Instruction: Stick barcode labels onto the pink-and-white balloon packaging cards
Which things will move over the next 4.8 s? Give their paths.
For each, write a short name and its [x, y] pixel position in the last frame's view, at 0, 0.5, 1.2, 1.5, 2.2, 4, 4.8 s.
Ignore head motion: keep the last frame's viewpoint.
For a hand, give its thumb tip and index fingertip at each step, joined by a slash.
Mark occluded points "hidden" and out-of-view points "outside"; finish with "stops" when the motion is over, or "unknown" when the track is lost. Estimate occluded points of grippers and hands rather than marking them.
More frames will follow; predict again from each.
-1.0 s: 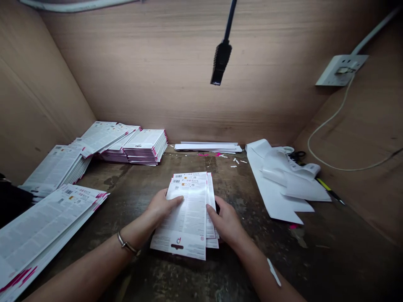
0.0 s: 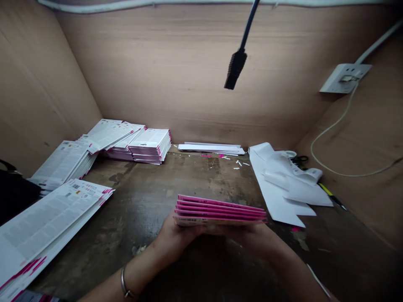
stack of pink-and-white balloon cards: [219, 215] [200, 225] [208, 228] [209, 234] [207, 237] [203, 231] [203, 231]
white paper strip: hidden hidden hidden hidden hidden [228, 142] [231, 204]
left hand: [206, 229]/[209, 217] [194, 221]/[197, 210] [202, 223]/[200, 211] [198, 240]/[207, 228] [200, 248]/[206, 235] [208, 147]/[206, 146] [207, 193]/[199, 198]
right hand: [221, 229]/[210, 217] [239, 227]/[242, 200] [222, 213]/[218, 206] [213, 212]/[211, 212] [204, 221]/[196, 209] [202, 216]/[200, 209] [250, 206]/[256, 221]

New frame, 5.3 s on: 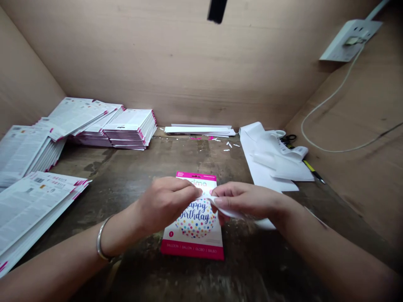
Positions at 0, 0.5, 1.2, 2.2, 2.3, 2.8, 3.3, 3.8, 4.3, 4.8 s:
stack of pink-and-white balloon cards: [195, 218] [195, 218] [195, 218] [193, 212] [192, 213] [192, 223] [199, 226] [216, 215] [205, 217] [203, 222]
white paper strip: [233, 213] [232, 211] [233, 215] [237, 216] [237, 215] [237, 208] [201, 227] [209, 215] [202, 213] [204, 216]
left hand: [195, 198]/[199, 197] [184, 238]/[193, 225] [183, 236]/[188, 226] [181, 197]/[176, 193] [191, 202]/[186, 200] [190, 210]/[183, 194] [190, 217]/[183, 196] [174, 211]/[196, 218] [176, 208]/[178, 208] [184, 215]/[184, 220]
right hand: [213, 200]/[215, 215] [197, 198]/[206, 208] [195, 201]/[203, 211] [201, 228]/[194, 214] [202, 228]/[194, 214] [211, 234]/[215, 207] [220, 232]/[207, 218] [229, 223]/[217, 207] [212, 217]/[206, 209] [217, 222]/[214, 212]

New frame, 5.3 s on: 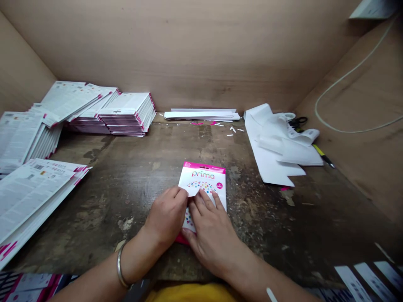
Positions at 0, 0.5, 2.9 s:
left hand: [185, 198]/[186, 202] [184, 198]/[186, 198] [188, 220]/[196, 207]
right hand: [184, 228]/[188, 198] [188, 226]/[181, 207] [253, 213]/[248, 217]

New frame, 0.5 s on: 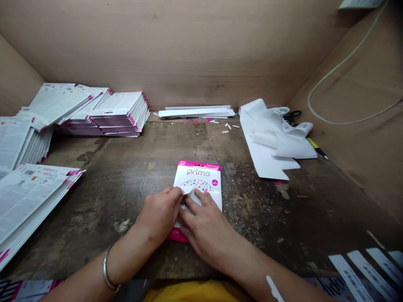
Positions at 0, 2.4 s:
left hand: [179, 197]/[182, 197] [184, 219]/[192, 206]
right hand: [184, 225]/[177, 206] [246, 209]/[242, 213]

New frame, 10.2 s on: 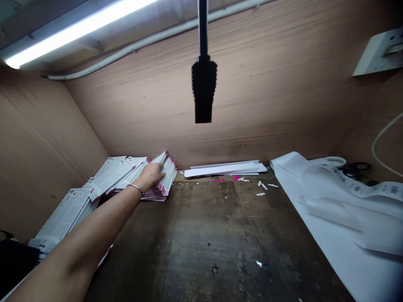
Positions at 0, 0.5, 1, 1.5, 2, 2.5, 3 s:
stack of pink-and-white balloon cards: [157, 170] [158, 171] [200, 169] [220, 296] outside outside outside
left hand: [165, 172]/[162, 168] [165, 173]/[163, 168] [182, 193]/[197, 175] outside outside outside/[187, 288] outside

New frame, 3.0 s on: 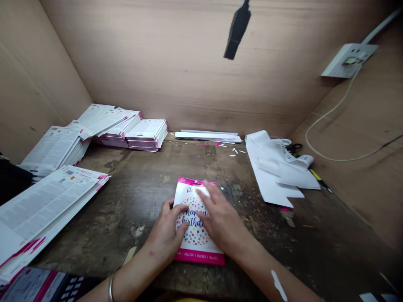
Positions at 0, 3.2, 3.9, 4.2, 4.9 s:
white paper strip: hidden [220, 133] [217, 197] [220, 206] [233, 221]
left hand: [184, 223]/[188, 209] [200, 137]/[199, 137] [199, 197]/[192, 201] [202, 208]/[199, 209] [183, 242]/[190, 232]
right hand: [203, 213]/[200, 195] [201, 200]/[198, 189] [236, 211]/[225, 193] [228, 201]/[223, 189] [201, 203]/[203, 210]

